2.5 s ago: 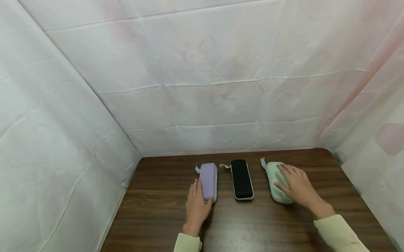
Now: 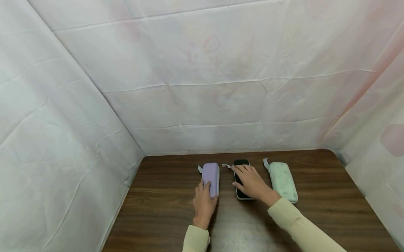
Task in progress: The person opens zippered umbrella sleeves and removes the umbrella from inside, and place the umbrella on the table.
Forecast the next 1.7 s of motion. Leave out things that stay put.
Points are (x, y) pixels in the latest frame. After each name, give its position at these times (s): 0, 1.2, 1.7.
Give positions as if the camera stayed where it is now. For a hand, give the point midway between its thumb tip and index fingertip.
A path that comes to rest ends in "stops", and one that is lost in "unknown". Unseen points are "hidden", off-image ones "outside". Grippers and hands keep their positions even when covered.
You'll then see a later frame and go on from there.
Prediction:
right hand: (232, 177) (226, 173) (225, 172)

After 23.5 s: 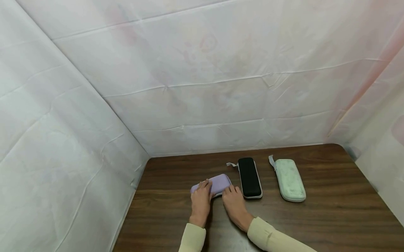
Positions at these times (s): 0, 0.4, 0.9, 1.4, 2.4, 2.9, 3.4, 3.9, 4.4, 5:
left hand: (213, 189) (212, 189) (208, 190) (208, 190) (207, 192) (207, 192) (207, 193) (206, 193) (204, 193) (203, 191)
right hand: (225, 196) (222, 197) (221, 199) (215, 201) (209, 203) (214, 194) (215, 187) (216, 190) (217, 192) (217, 193)

